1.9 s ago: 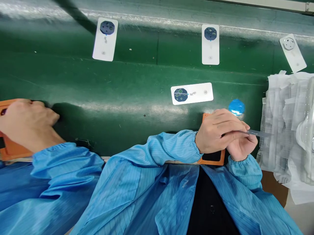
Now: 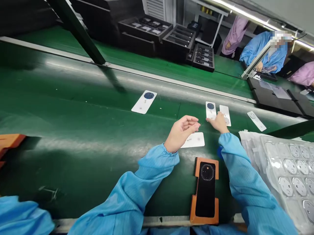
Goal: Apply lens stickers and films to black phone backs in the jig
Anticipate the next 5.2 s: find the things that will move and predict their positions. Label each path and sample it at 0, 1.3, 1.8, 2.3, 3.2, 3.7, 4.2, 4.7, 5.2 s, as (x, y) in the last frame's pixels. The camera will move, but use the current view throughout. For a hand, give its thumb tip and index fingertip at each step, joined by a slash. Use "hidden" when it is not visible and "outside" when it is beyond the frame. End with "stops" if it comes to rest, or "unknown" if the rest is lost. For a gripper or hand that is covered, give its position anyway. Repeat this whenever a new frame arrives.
white phone back cover: (225, 116) (235, 120) stops
white phone back cover: (210, 110) (183, 123) (192, 113) (194, 114) (213, 144) (214, 147) (217, 153) (217, 154) (197, 128)
round silver lens plate: hidden (291, 186) (212, 173) (208, 171) (213, 167) stops
round blue protective film: (210, 106) (193, 144) (197, 137) (197, 137) hidden hidden hidden hidden (223, 153)
left hand: (202, 126)/(198, 122) (202, 136)/(195, 135) (199, 127)/(202, 125) (197, 123)/(197, 118) (217, 147)/(218, 144) (216, 153)/(221, 144) (220, 156)/(223, 146) (220, 158)/(224, 146) (200, 128)/(197, 123)
right hand: (208, 118)/(217, 114) (285, 190)/(295, 185) (215, 174)/(217, 178) (211, 170)/(218, 172) (218, 147)/(217, 147) (220, 148)/(219, 146) (221, 147)/(218, 142) (220, 145)/(216, 143) (229, 156)/(230, 159)

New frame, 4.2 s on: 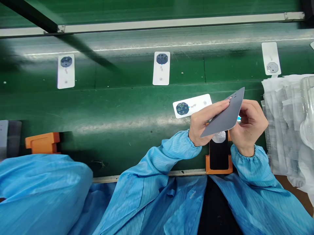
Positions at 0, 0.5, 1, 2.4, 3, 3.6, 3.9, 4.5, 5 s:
white phone back cover: (227, 116) (227, 116) (202, 89) (223, 152) (221, 150) (242, 156) (246, 136) (252, 136) (267, 94)
left hand: (228, 122)/(234, 107) (229, 125)/(236, 106) (199, 87)/(196, 81) (212, 145)/(218, 139) (209, 152)/(217, 143) (220, 152)/(217, 127) (239, 145)/(234, 143) (238, 142)/(236, 139) (227, 116)/(219, 108)
right hand: (231, 109)/(226, 102) (230, 106)/(224, 104) (244, 115)/(245, 118) (228, 146)/(220, 137) (226, 150)/(220, 137) (243, 154)/(238, 146) (249, 133)/(240, 132) (248, 135)/(238, 131) (236, 106)/(235, 103)

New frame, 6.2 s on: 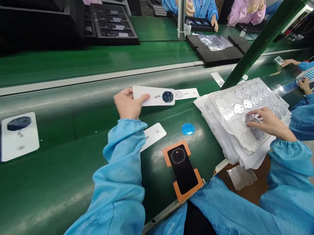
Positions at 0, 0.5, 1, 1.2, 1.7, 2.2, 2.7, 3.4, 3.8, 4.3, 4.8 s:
white phone back cover: (154, 97) (139, 142) (145, 152) (148, 147) (173, 150) (162, 145) (170, 143) (175, 145) (150, 141) (179, 171) (184, 169)
round silver lens plate: (251, 119) (199, 150) (176, 155) (173, 159) (172, 157) (170, 155) (170, 155) (170, 155) (170, 155) hidden hidden
round blue protective film: (168, 97) (144, 153) (153, 157) (162, 148) (180, 162) hidden hidden hidden (186, 130) stops
left hand: (150, 96)/(138, 91) (119, 132)/(136, 126) (128, 143)/(138, 138) (135, 145)/(143, 141) (177, 150)/(181, 151) (167, 146)/(171, 142) (173, 149)/(175, 138) (180, 155)/(175, 137) (146, 144)/(149, 137) (173, 177)/(178, 162) (178, 175)/(180, 161)
right hand: (245, 121)/(248, 115) (198, 155)/(194, 152) (181, 164)/(173, 163) (184, 156)/(178, 155) (176, 164)/(178, 157) (179, 143)/(178, 142) (179, 140)/(176, 141) (179, 138)/(173, 139) (191, 131)/(190, 133) (192, 162)/(181, 157) (192, 162)/(179, 160)

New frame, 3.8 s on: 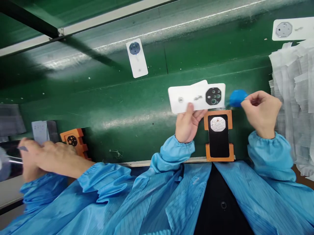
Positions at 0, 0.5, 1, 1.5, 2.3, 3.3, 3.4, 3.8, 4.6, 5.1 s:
white phone back cover: (197, 98) (221, 144) (223, 142) (220, 138) (219, 142) (251, 128) (250, 125) (259, 59) (269, 36) (269, 36)
white phone back cover: (137, 58) (137, 58) (137, 58) (137, 58) (137, 58) (137, 58) (137, 58) (137, 58) (173, 46) (176, 43)
round blue protective film: (134, 48) (134, 48) (134, 48) (134, 48) (134, 48) (134, 48) (134, 48) (134, 48) (171, 35) (174, 28)
left hand: (192, 101)/(195, 93) (211, 143)/(221, 133) (214, 143)/(220, 131) (211, 136)/(218, 131) (209, 146)/(217, 139) (233, 135)/(234, 135) (231, 134)/(232, 133) (217, 101)/(210, 93) (183, 64)/(162, 38) (185, 61)/(165, 37)
right hand: (243, 103)/(243, 104) (235, 139)/(227, 130) (233, 138)/(220, 130) (226, 136)/(216, 122) (231, 148)/(221, 134) (247, 125)/(232, 122) (245, 126)/(234, 124) (227, 84)/(234, 78) outside outside

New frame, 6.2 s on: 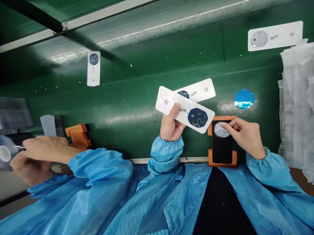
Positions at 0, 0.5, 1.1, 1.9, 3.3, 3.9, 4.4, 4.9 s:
white phone back cover: (185, 110) (190, 106) (210, 111) (216, 121) (215, 123) stops
round blue protective film: (198, 117) (205, 110) (230, 117) hidden hidden hidden hidden hidden
left hand: (180, 102)/(181, 99) (189, 104)/(186, 96) (211, 112)/(210, 111) (221, 125)/(223, 119) (222, 126)/(222, 113) stops
right hand: (222, 124)/(230, 131) (225, 135)/(219, 127) (216, 126)/(213, 115) (228, 117)/(228, 117) stops

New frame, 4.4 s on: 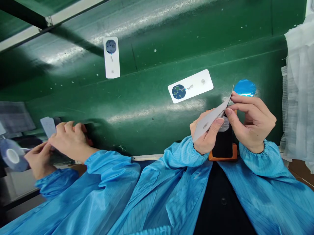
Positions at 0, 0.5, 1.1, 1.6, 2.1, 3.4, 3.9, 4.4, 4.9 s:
white phone back cover: (212, 117) (212, 118) (212, 118) (213, 118) (213, 117) (205, 103) (226, 153) (228, 143) (224, 140)
left hand: (221, 120)/(221, 109) (221, 120)/(221, 108) (222, 121)/(222, 109) (222, 120)/(221, 107) (222, 119)/(221, 107) (201, 108)/(199, 93) (218, 151)/(227, 143) (221, 144)/(228, 136) (216, 140)/(224, 130)
right hand: (227, 110)/(226, 110) (228, 109)/(227, 109) (227, 110)/(228, 108) (228, 109)/(228, 107) (228, 108)/(227, 106) (246, 97)/(246, 99) (248, 134)/(246, 126) (237, 141)/(227, 137) (230, 136)/(221, 124)

